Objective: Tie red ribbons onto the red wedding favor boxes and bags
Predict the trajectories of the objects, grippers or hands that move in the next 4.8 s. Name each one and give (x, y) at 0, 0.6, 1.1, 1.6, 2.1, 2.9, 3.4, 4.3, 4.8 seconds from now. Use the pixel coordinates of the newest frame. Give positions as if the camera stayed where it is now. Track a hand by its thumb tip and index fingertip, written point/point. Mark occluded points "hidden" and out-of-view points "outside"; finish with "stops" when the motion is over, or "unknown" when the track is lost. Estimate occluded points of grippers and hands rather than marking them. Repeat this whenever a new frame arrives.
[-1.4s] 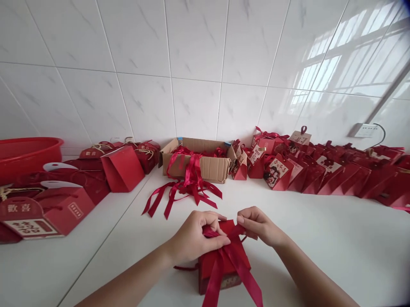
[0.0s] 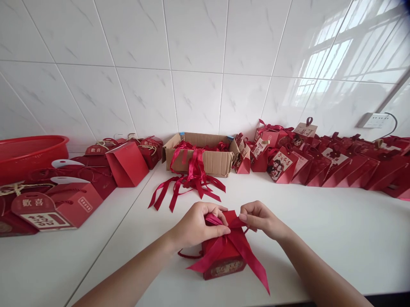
red gift box with ribbon bow: (224, 248) (226, 249) (225, 251) (223, 255) (228, 250) (238, 237) (284, 177) outside outside
right hand: (238, 217)/(251, 228) (245, 201)/(246, 222) (221, 216)/(223, 216) (221, 231)/(227, 233) (219, 232)/(224, 230) (245, 258)/(231, 212) (242, 182)/(250, 159) (245, 193)/(241, 188) (218, 195)/(219, 188)

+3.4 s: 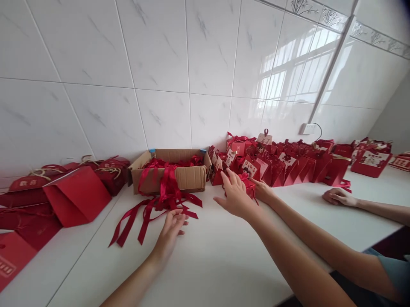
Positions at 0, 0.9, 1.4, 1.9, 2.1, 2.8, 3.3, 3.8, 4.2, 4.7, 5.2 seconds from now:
red gift box with ribbon bow: (247, 188) (329, 196) stops
bunch of loose red ribbons: (157, 210) (160, 209) (162, 209) (162, 210) (162, 211) (171, 215) (170, 214) (168, 218) stops
left hand: (184, 212)/(183, 213) (150, 210)/(146, 204) (153, 216)/(149, 209) unknown
right hand: (216, 197)/(221, 173) (221, 206)/(218, 201) (195, 213)/(196, 206) (186, 207)/(187, 204) (177, 212)/(177, 212) (187, 197)/(184, 194) (190, 181)/(184, 170) (190, 194)/(184, 189) (185, 202)/(182, 196) (186, 207)/(181, 203) (189, 202)/(183, 201)

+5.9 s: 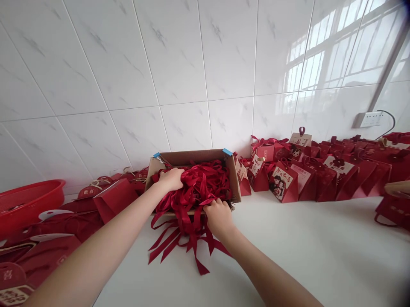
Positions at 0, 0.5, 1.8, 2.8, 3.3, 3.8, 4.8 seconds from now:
cardboard box of ribbons: (193, 182) (195, 182) (193, 181) (170, 195) stops
dark red strap with gold stud: hidden hidden hidden (182, 231) (190, 262) (186, 290) (179, 271)
left hand: (186, 179)/(184, 174) (180, 177)/(178, 171) (193, 185)/(190, 184) (177, 229)/(173, 238) (189, 258)/(181, 233) (189, 250)/(189, 239) (182, 233)/(179, 243)
right hand: (211, 212)/(207, 214) (212, 213)/(207, 214) (214, 208)/(209, 208) (187, 239)/(174, 233) (193, 237)/(195, 237) (196, 241)/(195, 238) (187, 236)/(190, 234)

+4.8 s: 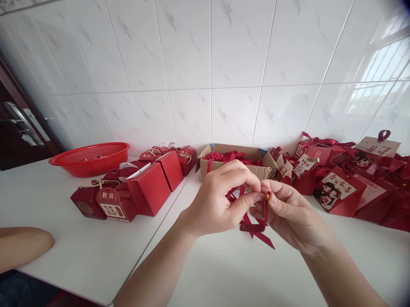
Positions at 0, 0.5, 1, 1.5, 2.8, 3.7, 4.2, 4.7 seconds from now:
dark red strap with gold stud: (259, 222) (266, 195) (290, 204) (279, 205) (272, 199) hidden hidden (227, 163)
plain red triangular favor box: (149, 188) (149, 188) (187, 190) (254, 193) (256, 199) (268, 191) (268, 190) (259, 201)
left hand: (262, 194)/(262, 200) (204, 158)/(196, 151) unknown
right hand: (267, 197)/(264, 198) (272, 182)/(272, 183) (296, 176)/(297, 176) (276, 183)/(281, 188) (271, 179)/(273, 181) (268, 171)/(287, 181) (278, 169)/(297, 178) (259, 194)/(280, 198)

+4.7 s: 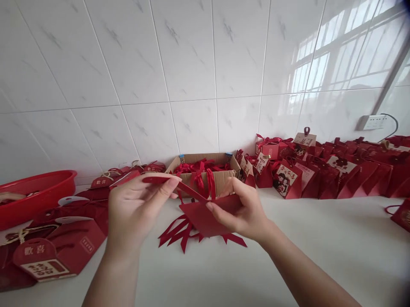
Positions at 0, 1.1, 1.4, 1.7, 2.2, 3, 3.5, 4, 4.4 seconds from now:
dark red strap with gold stud: (176, 184) (204, 215) (202, 215) (207, 220) (205, 226) (206, 224) (213, 216) (214, 200) (203, 186)
plain red triangular favor box: (211, 215) (230, 209) (229, 208) (228, 209) (220, 199) (221, 192) (221, 195) (224, 201) (218, 206)
left hand: (178, 178)/(170, 175) (208, 209)/(216, 206) (203, 209)/(215, 206) (206, 210)/(219, 209) (196, 208)/(209, 208) (211, 206)/(218, 202) (209, 204)/(214, 205) (205, 206)/(215, 191) (210, 197)/(204, 192)
right hand: (213, 206)/(229, 207) (224, 222)/(240, 231) (225, 222)/(241, 231) (224, 218)/(239, 226) (224, 213)/(231, 222) (221, 206)/(226, 219) (225, 200)/(234, 210) (227, 194)/(236, 200) (218, 199)/(230, 200)

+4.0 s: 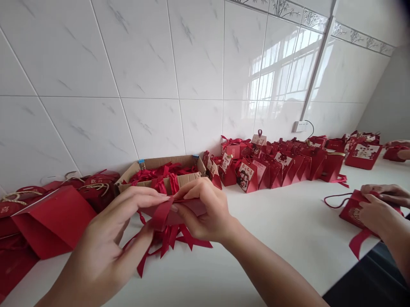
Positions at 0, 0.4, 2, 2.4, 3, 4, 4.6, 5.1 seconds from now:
dark red strap with gold stud: (162, 213) (151, 199) (209, 175) (242, 165) hidden hidden hidden hidden
plain red triangular favor box: (179, 211) (173, 218) (215, 211) (237, 181) (235, 183) (235, 183) (235, 183) hidden
plain red triangular favor box: (54, 221) (54, 221) (54, 221) (54, 221) hidden (169, 214) (168, 223) (221, 178)
left hand: (154, 222)/(164, 203) (160, 210)/(153, 205) (147, 204)/(141, 196) (129, 198)/(121, 194) unknown
right hand: (178, 204)/(186, 209) (168, 211)/(183, 210) (211, 183)/(211, 182) (240, 169)/(242, 165) (243, 157)/(244, 151) (184, 181)/(192, 163) (176, 187)/(183, 186) (229, 156)/(236, 156)

